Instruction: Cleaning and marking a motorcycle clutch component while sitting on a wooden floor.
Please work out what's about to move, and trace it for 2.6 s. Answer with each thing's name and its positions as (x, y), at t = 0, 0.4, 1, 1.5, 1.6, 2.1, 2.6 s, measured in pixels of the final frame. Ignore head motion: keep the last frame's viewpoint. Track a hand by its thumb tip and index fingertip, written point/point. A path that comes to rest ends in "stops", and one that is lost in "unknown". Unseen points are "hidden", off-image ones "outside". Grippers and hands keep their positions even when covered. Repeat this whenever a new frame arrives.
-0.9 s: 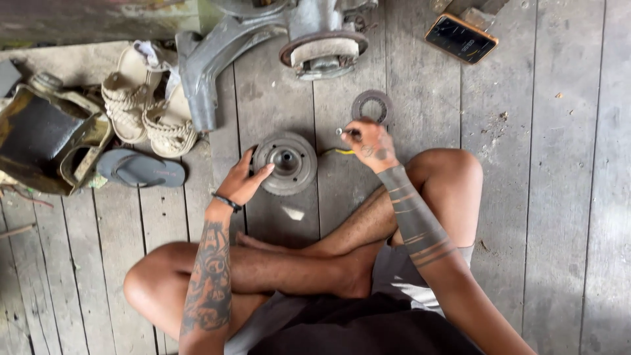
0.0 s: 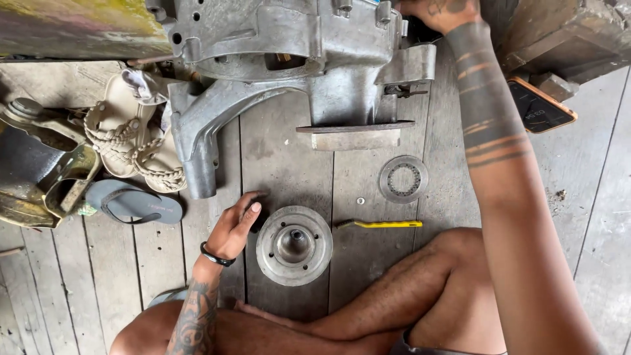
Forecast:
small dark metal piece: hidden hidden hidden (453, 3) (485, 36) (418, 135) (375, 199)
left hand: (257, 206)/(263, 196) (255, 206)/(261, 197) (253, 204)/(261, 195) (249, 202)/(258, 194) (252, 204)/(260, 195) (255, 215)/(256, 199) (241, 215)/(249, 200)
right hand: (400, 11)/(420, 5) (395, 15)/outside (393, 8)/outside (424, 9)/outside (455, 36)/(478, 8) (352, 222)/(352, 210) (370, 203)/(373, 196)

